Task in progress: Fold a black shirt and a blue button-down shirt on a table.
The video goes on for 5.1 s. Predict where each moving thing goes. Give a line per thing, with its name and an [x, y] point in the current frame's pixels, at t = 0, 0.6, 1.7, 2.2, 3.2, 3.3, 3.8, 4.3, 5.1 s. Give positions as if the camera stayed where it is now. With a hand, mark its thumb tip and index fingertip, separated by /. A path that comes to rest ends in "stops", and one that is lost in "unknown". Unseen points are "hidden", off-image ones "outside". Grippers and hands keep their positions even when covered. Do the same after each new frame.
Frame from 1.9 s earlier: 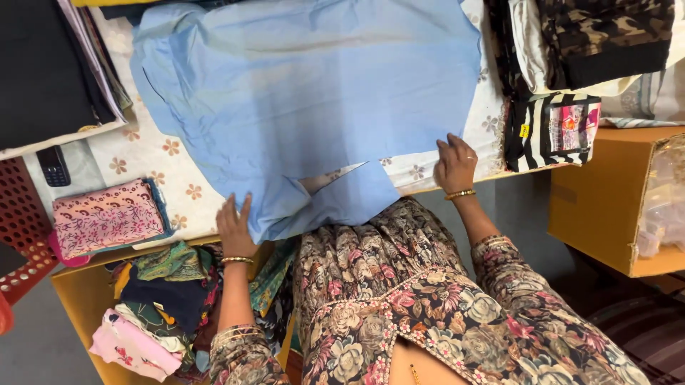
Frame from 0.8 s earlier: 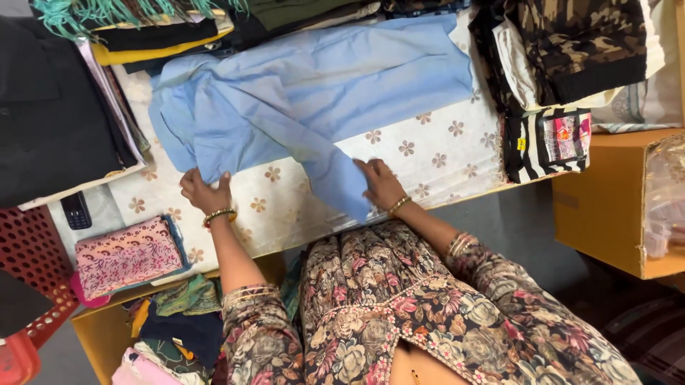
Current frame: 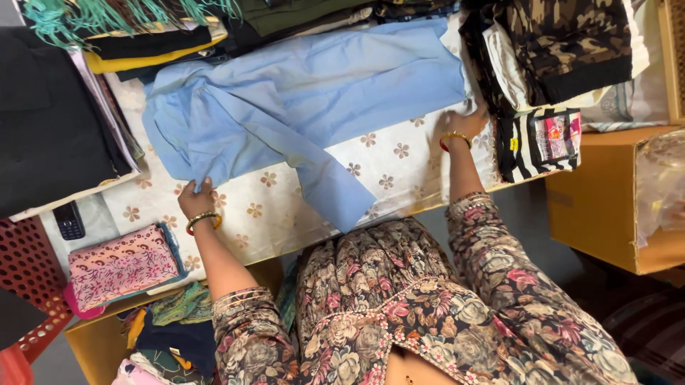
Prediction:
light blue button-down shirt: [305, 104] [311, 119] [308, 125] [314, 121] [314, 116] [313, 115] [315, 118] [316, 115] [306, 129]
left hand: [209, 177]/[207, 180] [209, 209]/[203, 213] [250, 199]/[244, 189] [242, 194]/[237, 191] [204, 212]/[181, 213] [202, 209]/[182, 207] [210, 219]/[207, 219] [222, 213]/[205, 204] [220, 222]/[216, 212]
right hand: [446, 116]/[469, 97] [447, 117]/[477, 94] [426, 68]/[418, 67] [451, 92]/[450, 95] [452, 99]/[473, 85] [457, 97]/[476, 84] [468, 111]/[471, 113] [464, 112]/[472, 107] [453, 135]/[457, 120]

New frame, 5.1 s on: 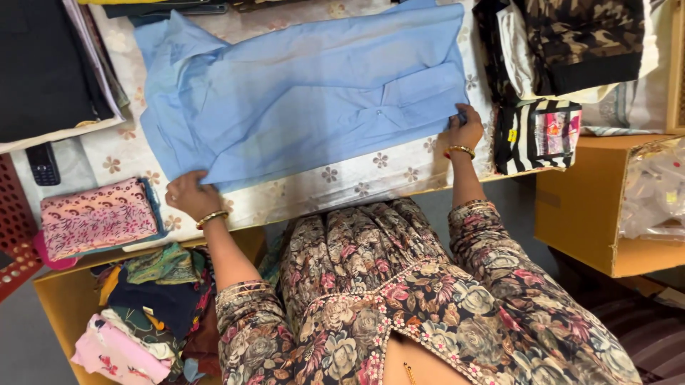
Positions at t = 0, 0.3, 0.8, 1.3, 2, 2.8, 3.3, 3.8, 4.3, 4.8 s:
light blue button-down shirt: [305, 96] [303, 97] [304, 96] [304, 98] [302, 96] [305, 97] [313, 74] outside [312, 113] [311, 128]
left hand: [205, 186]/[202, 175] [207, 183]/[204, 167] [227, 175]/[228, 160] [254, 164]/[227, 145] [247, 165]/[224, 146] [230, 172]/[223, 188] [196, 132]/[203, 128] [98, 40]/[92, 4] [231, 178]/[214, 169] [234, 207]/[219, 201]
right hand: [454, 118]/[461, 103] [448, 122]/[451, 104] [434, 110]/[436, 96] [387, 122]/[394, 93] [418, 110]/[429, 85] [433, 111]/[440, 118] [455, 65]/[456, 67] outside [442, 131]/[444, 135] [438, 149]/[441, 155]

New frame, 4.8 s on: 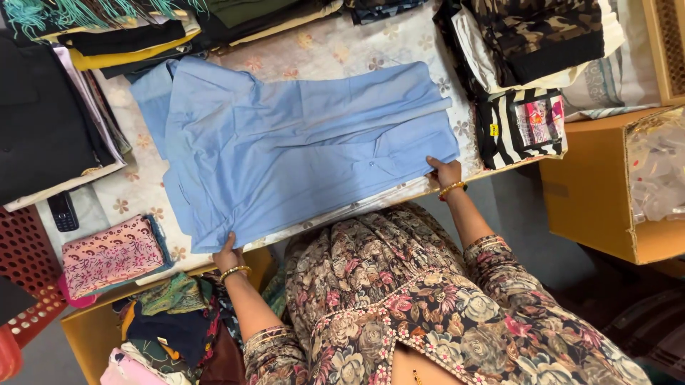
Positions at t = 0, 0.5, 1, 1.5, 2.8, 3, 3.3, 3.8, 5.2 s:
light blue button-down shirt: [300, 150] [294, 153] [295, 147] [298, 140] [295, 146] [292, 152] [282, 157] [288, 158] [312, 156]
left hand: [233, 233]/[219, 228] [195, 189]/[188, 180] [189, 77]/[118, 56] [184, 94]/[163, 74] [161, 199]/[155, 201] [185, 177]/[150, 165] [165, 202]/[153, 205] [259, 194]/[252, 183] [175, 175]/[161, 156]
right hand: [427, 157]/[432, 162] [421, 107]/[420, 97] [407, 78]/[401, 66] [410, 58]/[412, 49] [423, 117]/[415, 109] [401, 117]/[393, 104] [355, 146]/[344, 137] [295, 203]/[289, 183] [422, 65]/[430, 58]

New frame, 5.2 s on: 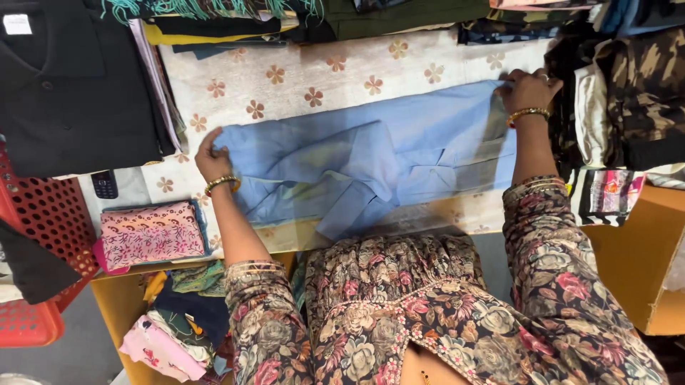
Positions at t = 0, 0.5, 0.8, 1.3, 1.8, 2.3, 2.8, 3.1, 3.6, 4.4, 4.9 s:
light blue button-down shirt: [366, 158] [364, 151] [365, 138] [365, 138] [365, 138] [365, 138] [365, 138] [365, 138] [369, 143] [365, 133] [373, 136]
left hand: [225, 149]/[216, 128] [223, 147]/[212, 120] [289, 127]/[282, 106] [257, 132]/[232, 116] [276, 133]/[261, 113] [257, 130]/[233, 111] [252, 122]/[224, 104] [263, 160]/[255, 127] [266, 170]/[269, 148] [255, 130]/[253, 126] [259, 127]/[255, 127]
right hand: [498, 88]/[507, 82] [506, 81]/[514, 79] [428, 103]/[435, 78] [469, 81]/[494, 54] [462, 85]/[482, 56] [464, 75]/[488, 52] [457, 71]/[482, 46] [395, 165]/[414, 129] [426, 170]/[426, 164] [491, 106]/[497, 92] [349, 182]/[349, 166]

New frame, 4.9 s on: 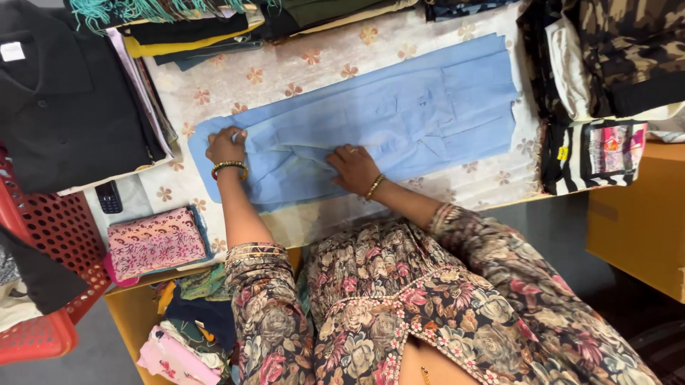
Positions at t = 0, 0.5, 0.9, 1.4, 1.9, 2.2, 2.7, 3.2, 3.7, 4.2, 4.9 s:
light blue button-down shirt: [355, 128] [355, 134] [358, 131] [339, 133] [361, 131] [357, 134] [357, 134] [357, 134] [357, 134] [356, 134] [342, 134]
left hand: [246, 133]/[242, 134] [249, 135]/[242, 138] [242, 151]/[239, 137] [255, 145]/[250, 129] [250, 150]/[239, 129] [324, 142]/[322, 118] [313, 144]/[293, 124] [272, 148]/[246, 132] [273, 145]/[247, 128] [256, 203]/[247, 201] [264, 198]/[251, 179]
right hand: [336, 176]/[333, 160] [350, 184]/[340, 179] [409, 136]/[405, 137] [479, 91]/[502, 73] [505, 75]/[516, 70] [411, 110]/[414, 87] [383, 123]/[389, 90] [442, 91]/[464, 60] [439, 87]/[462, 56] [440, 137]/[458, 112] [476, 138]/[496, 117]

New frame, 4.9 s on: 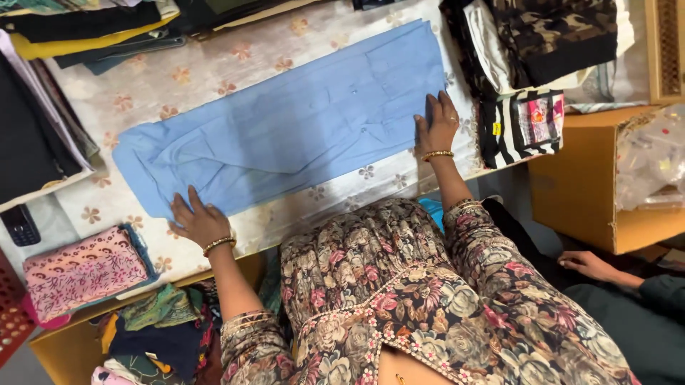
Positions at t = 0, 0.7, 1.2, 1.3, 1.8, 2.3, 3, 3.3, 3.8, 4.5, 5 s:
left hand: [209, 206]/[190, 187] [234, 177]/[224, 168] [255, 195]/[258, 188] [265, 206]/[271, 200] [289, 218]/[278, 195] [280, 227]/[284, 215] [253, 182]/[241, 162] [224, 195]/[208, 182] [215, 194]/[202, 191] [205, 197]/[193, 198] [196, 180]/[193, 185]
right hand: [416, 117]/[431, 94] [415, 101]/[423, 76] [330, 170]/[323, 168] [318, 183]/[304, 181] [308, 179]/[304, 178] [399, 140]/[398, 137] [425, 90]/[423, 74] [408, 90]/[415, 66] [406, 99]/[424, 82] [412, 88]/[428, 77] [413, 91]/[432, 76]

